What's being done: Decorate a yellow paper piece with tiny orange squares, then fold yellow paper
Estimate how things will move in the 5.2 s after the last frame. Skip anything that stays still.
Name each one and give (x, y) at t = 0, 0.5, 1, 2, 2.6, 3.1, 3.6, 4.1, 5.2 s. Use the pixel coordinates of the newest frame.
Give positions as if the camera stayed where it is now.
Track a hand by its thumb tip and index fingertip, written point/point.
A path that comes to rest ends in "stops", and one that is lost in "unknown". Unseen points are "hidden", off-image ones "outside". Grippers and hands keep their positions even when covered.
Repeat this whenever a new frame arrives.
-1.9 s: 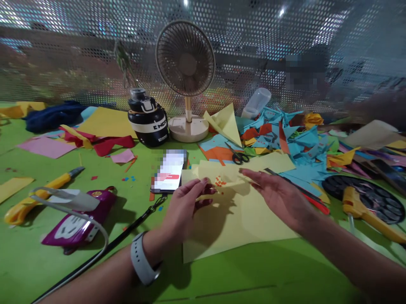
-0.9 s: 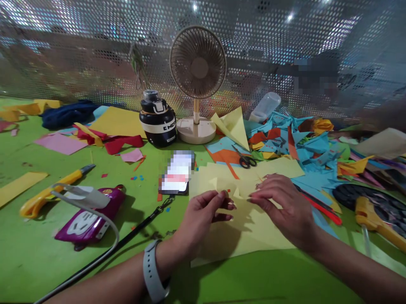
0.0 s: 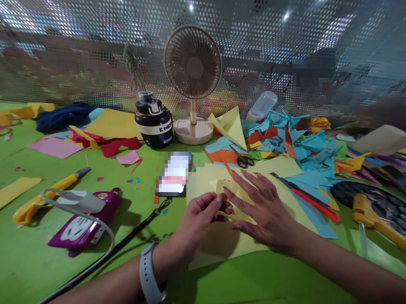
small folded yellow paper piece: (225, 190) (230, 195) (225, 196) (241, 211) (242, 211) (246, 213) (250, 210) (258, 245) hidden
heap of mostly blue paper scraps: (290, 139) (290, 139) (290, 139) (290, 139) (290, 139) (290, 139) (290, 139) (290, 139) (299, 132)
left hand: (229, 198)/(232, 205) (234, 201)/(234, 209) (236, 204)/(237, 213) (248, 220)/(245, 234) (247, 219)/(243, 233) (240, 209)/(236, 223) (239, 211)/(236, 227) (249, 235)/(237, 251) unknown
right hand: (233, 226)/(224, 192) (240, 207)/(226, 185) (236, 214)/(225, 187) (236, 204)/(241, 209) (237, 203)/(241, 209) (327, 199)/(314, 181) (337, 209)/(329, 194) (268, 202)/(261, 178) (296, 130)/(293, 133)

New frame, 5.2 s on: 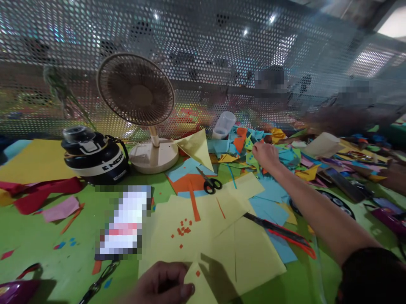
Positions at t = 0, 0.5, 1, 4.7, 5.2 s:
heap of mostly blue paper scraps: (259, 148) (259, 151) (259, 154) (258, 154) (260, 157)
green folded paper scraps: (251, 155) (232, 146) (238, 146) (220, 185) (220, 185)
right hand: (255, 147)/(253, 149) (236, 165)/(232, 165) (231, 167)/(231, 167) (253, 160)/(254, 155) (284, 152)/(284, 156)

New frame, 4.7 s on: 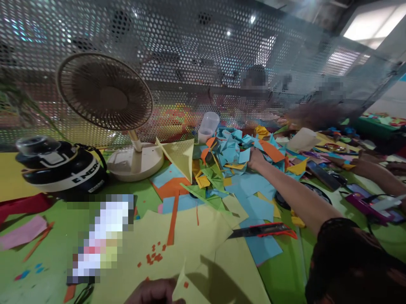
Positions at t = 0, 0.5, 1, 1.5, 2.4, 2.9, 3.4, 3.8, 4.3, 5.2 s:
small folded yellow paper piece: hidden outside outside outside (201, 287) (193, 269) (186, 272) (178, 266) (173, 258) (170, 256)
yellow hot glue gun: hidden (309, 233) (309, 233) (309, 233) (309, 233) (303, 218) (304, 213) (206, 290) (204, 281) (206, 297)
metal tweezers: hidden hidden hidden (224, 212) (222, 223) stops
red and black utility knife: (263, 231) (263, 231) (263, 231) (263, 231) (254, 238) (258, 237) stops
right hand: (240, 159)/(240, 153) (267, 149)/(267, 152) (239, 172)/(238, 167) (224, 216)/(222, 217) (268, 240)/(251, 231) (310, 230)/(304, 215) (293, 206)/(280, 203) (216, 282)/(213, 280) (203, 295)/(211, 290) (205, 300)/(212, 288)

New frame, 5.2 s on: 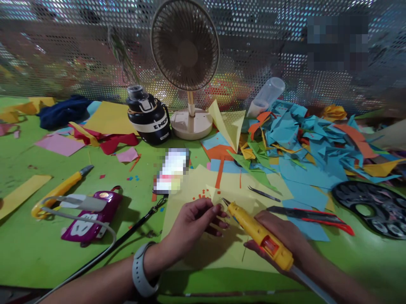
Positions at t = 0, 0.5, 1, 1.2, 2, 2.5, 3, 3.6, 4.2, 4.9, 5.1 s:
small folded yellow paper piece: (225, 199) (227, 201) (229, 197) (221, 187) (201, 164) (207, 173) (208, 174) stops
yellow hot glue gun: (260, 236) (361, 212) (368, 214) (370, 215) (358, 207) stops
metal tweezers: (264, 194) (264, 194) (264, 194) (264, 194) (283, 179) (228, 188) (228, 191) (230, 184) stops
left hand: (225, 208)/(223, 215) (220, 205)/(221, 213) (219, 202)/(217, 204) (213, 195)/(212, 197) (190, 170)/(189, 172) (196, 176)/(196, 180) (196, 177)/(196, 178) (198, 179)/(197, 181) (199, 180)/(198, 182) (201, 181)/(199, 183) (198, 179)/(197, 181)
right hand: (247, 241)/(253, 236) (316, 204)/(319, 199) unknown

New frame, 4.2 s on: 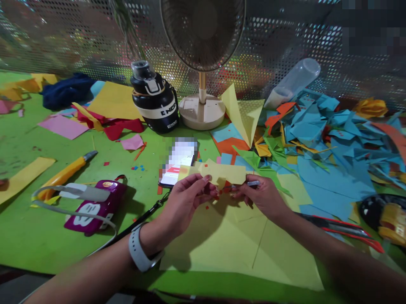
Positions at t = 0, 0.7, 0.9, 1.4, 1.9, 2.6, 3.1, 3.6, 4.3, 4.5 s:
small folded yellow paper piece: (223, 173) (225, 174) (224, 171) (226, 179) (230, 187) (230, 187) (230, 187) (232, 191) (226, 194) (225, 195)
metal tweezers: (244, 185) (243, 186) (244, 184) (252, 180) (250, 184) (252, 185) (252, 188) (257, 185) (253, 194) (254, 195)
left hand: (211, 178)/(209, 181) (213, 180)/(210, 182) (209, 177)/(208, 178) (223, 189)/(224, 192) (229, 197)/(231, 201) (227, 197)/(231, 202) (227, 198)/(230, 202) (230, 202)/(233, 208) (230, 199)/(227, 204) (230, 201)/(229, 201)
right hand: (235, 185)/(236, 188) (234, 187)/(234, 187) (234, 182)/(235, 184) (249, 175)/(246, 175) (246, 178)/(242, 177) (247, 180)/(244, 179) (246, 184)/(243, 182) (244, 184)/(237, 174) (237, 195)/(229, 187) (237, 196)/(230, 186)

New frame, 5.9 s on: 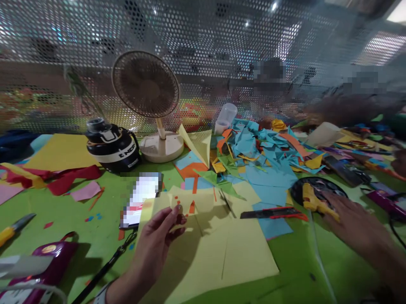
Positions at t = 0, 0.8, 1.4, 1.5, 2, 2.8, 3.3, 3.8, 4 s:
yellow hot glue gun: (316, 202) (327, 192) (252, 188) (241, 197) (236, 216) (235, 218) (235, 218) (233, 221) (232, 225)
left hand: (180, 211)/(178, 210) (178, 210)/(176, 210) (181, 209)/(183, 211) (181, 210)/(184, 212) (182, 212)/(186, 212) (184, 212)/(188, 214) stops
right hand: (319, 208)/(312, 195) (331, 199)/(325, 193) (242, 203)/(237, 198) (229, 212)/(225, 206) (217, 229)/(220, 230) (216, 230)/(220, 229) (217, 229)/(219, 224) (216, 234)/(225, 235) (213, 235)/(223, 235)

